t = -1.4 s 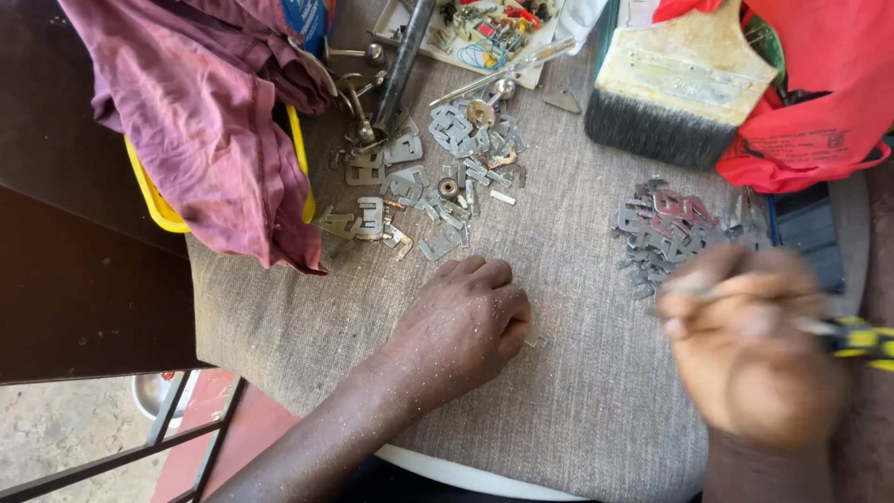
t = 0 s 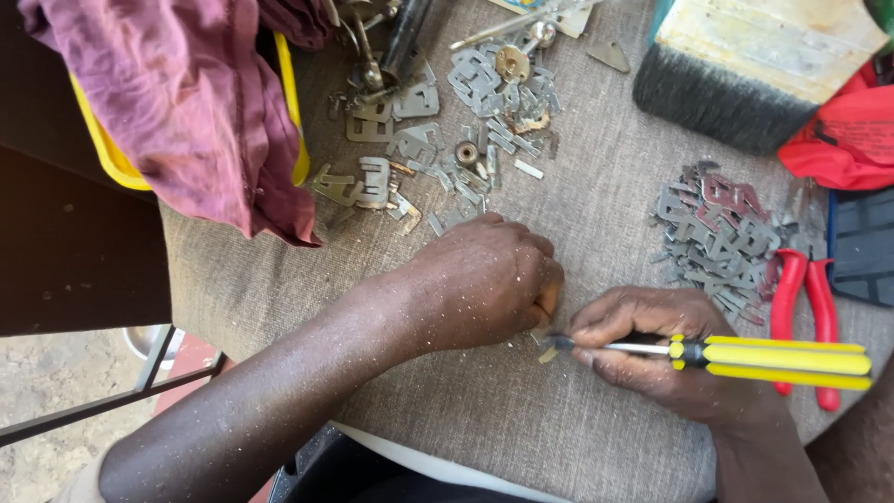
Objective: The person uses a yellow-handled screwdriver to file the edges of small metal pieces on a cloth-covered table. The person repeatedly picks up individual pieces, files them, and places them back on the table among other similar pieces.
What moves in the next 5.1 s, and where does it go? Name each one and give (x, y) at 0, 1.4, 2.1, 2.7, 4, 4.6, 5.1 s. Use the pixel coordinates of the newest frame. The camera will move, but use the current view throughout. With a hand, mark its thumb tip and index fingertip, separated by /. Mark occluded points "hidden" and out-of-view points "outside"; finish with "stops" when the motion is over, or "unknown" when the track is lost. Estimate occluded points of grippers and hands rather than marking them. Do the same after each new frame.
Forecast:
yellow-handled screwdriver: (705, 354) (673, 413) (737, 424) (688, 435) (698, 411) (702, 390) (749, 430)
small notched metal plate: (548, 344) (544, 333) (560, 326) (572, 332) (563, 327) stops
left hand: (537, 320)/(539, 322) (538, 311)/(522, 314) (550, 306)/(520, 316) (561, 317)/(529, 333) (563, 319)/(528, 324) (566, 319)/(532, 328) (566, 314)/(538, 320)
right hand: (581, 362)/(581, 352) (555, 360)/(563, 362) (614, 346)/(622, 344) (591, 351)/(599, 352) (594, 337)/(596, 337) (598, 337)/(599, 338) (624, 366)/(626, 352)

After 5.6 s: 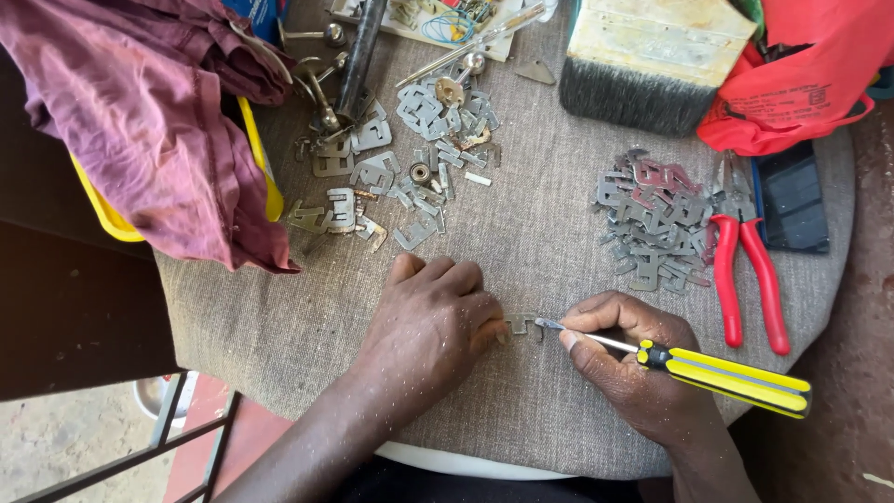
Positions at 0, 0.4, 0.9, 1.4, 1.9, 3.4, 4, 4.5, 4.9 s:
yellow-handled screwdriver: (668, 359) (653, 344) (664, 354) (662, 346) (658, 337) (645, 365) (780, 453) (772, 433) (769, 431)
small notched metal plate: (522, 327) (523, 328) (533, 332) (531, 328) (531, 327) (523, 332) (562, 341) (540, 317) hidden
left hand: (506, 320)/(485, 330) (507, 318)/(484, 328) (508, 319)/(487, 333) (514, 316)/(487, 327) (511, 320)/(488, 330) (518, 324)/(492, 339) (547, 346)/(568, 326) (604, 331)/(546, 333) (563, 305)/(592, 282)
right hand: (567, 337)/(569, 335) (548, 331)/(548, 329) (558, 335)/(557, 335) (556, 333)/(554, 330) (553, 331)/(549, 327) (554, 346)/(551, 338) (707, 343)/(721, 334) (702, 330)/(715, 328) (699, 329)/(716, 326)

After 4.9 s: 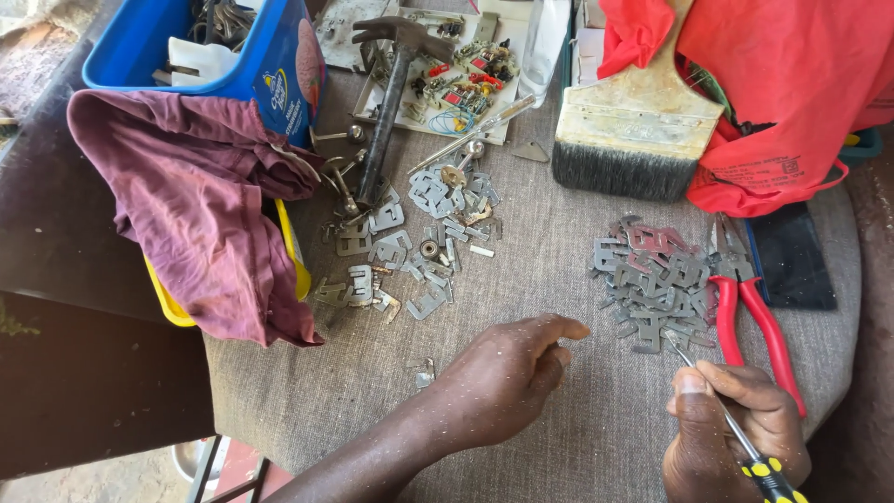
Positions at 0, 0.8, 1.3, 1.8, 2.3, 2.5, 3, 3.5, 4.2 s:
yellow-handled screwdriver: (770, 479) (760, 465) (726, 412) (769, 470) (692, 474) (653, 464) (609, 447) (598, 446) (607, 446)
left hand: (557, 357)/(585, 334) (433, 213)/(452, 214) (415, 219)/(428, 210) (483, 333)/(495, 332) (471, 371)/(478, 358) (498, 387)/(486, 384) (482, 394)/(481, 391) stops
right hand: (693, 377)/(709, 373) (691, 371)/(704, 369) (685, 375)/(693, 362) (696, 373)/(710, 369) (591, 408)/(596, 400) (559, 408)/(566, 409) (530, 389)/(537, 397) stops

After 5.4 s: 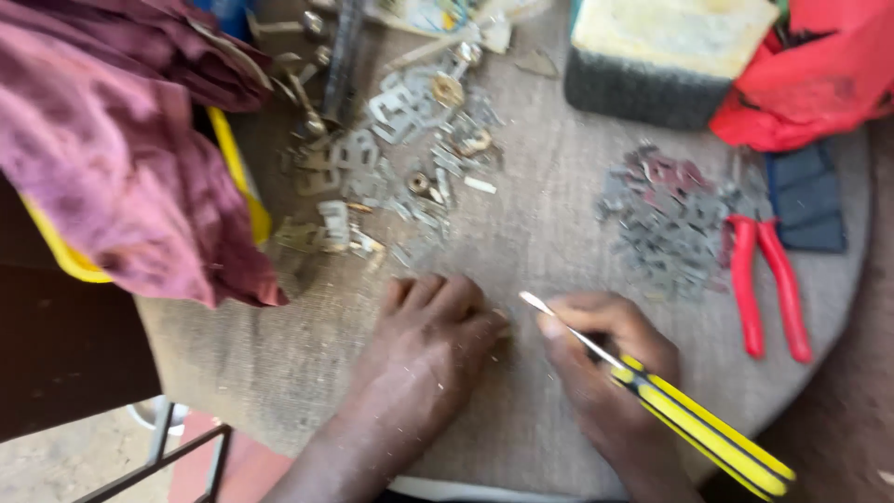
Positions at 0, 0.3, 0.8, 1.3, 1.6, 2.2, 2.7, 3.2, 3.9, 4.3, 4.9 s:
yellow-handled screwdriver: (641, 384) (665, 408) (644, 423) (633, 412) (636, 400) (631, 385) (630, 370) (682, 401) (640, 423) (633, 408) (634, 385)
flat E-shaped metal plate: (501, 324) (498, 325) (508, 316) (512, 318) (514, 316) (516, 317) (521, 321) (517, 324) (523, 331) (522, 325) (516, 318)
left hand: (494, 335)/(497, 332) (486, 318)/(487, 317) (515, 330)/(487, 322) (519, 328)/(487, 335) (521, 328)/(483, 338) (520, 328)/(489, 336) (523, 332)/(490, 338) (516, 312)/(477, 312) (515, 321)/(499, 330) (516, 323)/(496, 337) (507, 316)/(489, 337)
right hand: (545, 318)/(550, 321) (567, 350)/(572, 341) (547, 364)/(552, 366) (547, 351)/(552, 352) (547, 343)/(551, 347) (545, 332)/(549, 332) (541, 329)/(543, 327) (583, 344)/(590, 345) (556, 354)/(562, 351) (549, 345)/(552, 343) (551, 331)/(552, 327)

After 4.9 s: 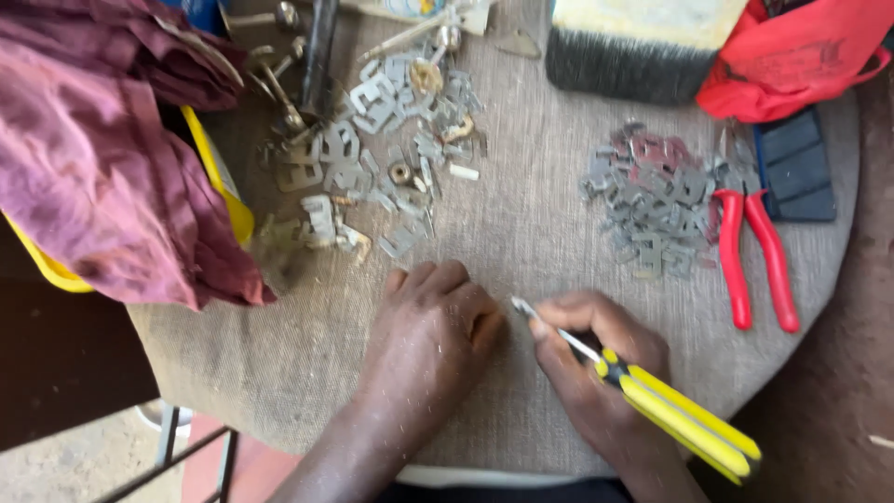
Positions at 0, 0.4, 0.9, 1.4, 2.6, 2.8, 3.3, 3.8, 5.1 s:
yellow-handled screwdriver: (623, 376) (630, 360) (615, 365) (651, 387) (656, 353) (650, 351) (727, 356) (711, 401) (627, 433)
flat E-shaped metal plate: (506, 313) (512, 313) (502, 305) (515, 319) (509, 320) (510, 323) (499, 349) (528, 331) (520, 352)
left hand: (497, 311)/(481, 333) (503, 316)/(485, 337) (494, 314)/(477, 330) (496, 311)/(482, 328) (495, 325)/(476, 338) (495, 325)/(472, 338) (459, 287)/(474, 287) (500, 316)/(503, 311) (513, 350)/(490, 356)
right hand: (540, 324)/(542, 321) (549, 319)/(546, 318) (539, 329)/(542, 322) (552, 348)/(549, 339) (548, 352)/(545, 343) (547, 353)/(540, 342) (599, 316)/(606, 304) (599, 350)/(607, 339) (546, 368)/(548, 369)

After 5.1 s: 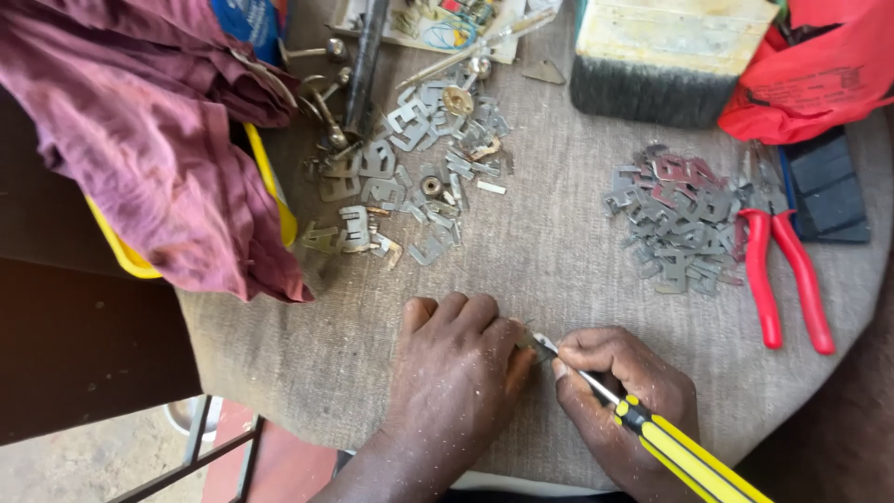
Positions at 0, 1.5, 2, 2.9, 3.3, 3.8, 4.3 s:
yellow-handled screwdriver: (641, 423) (703, 425) (647, 431) (645, 419) (731, 441) (749, 439) (677, 363)
flat E-shaped metal plate: (535, 344) (541, 327) (549, 328) (556, 332) (553, 344) (549, 314) (545, 287)
left hand: (528, 343)/(505, 349) (537, 335)/(508, 328) (530, 336)/(515, 343) (520, 347)/(546, 329) (525, 341)/(533, 330) (527, 298)/(519, 307) (539, 297)/(519, 301)
right hand: (560, 360)/(563, 360) (598, 360)/(605, 357) (566, 364)/(573, 361) (571, 350)/(578, 347) (632, 347)/(632, 339) (654, 352)/(665, 347) (592, 316)/(596, 309)

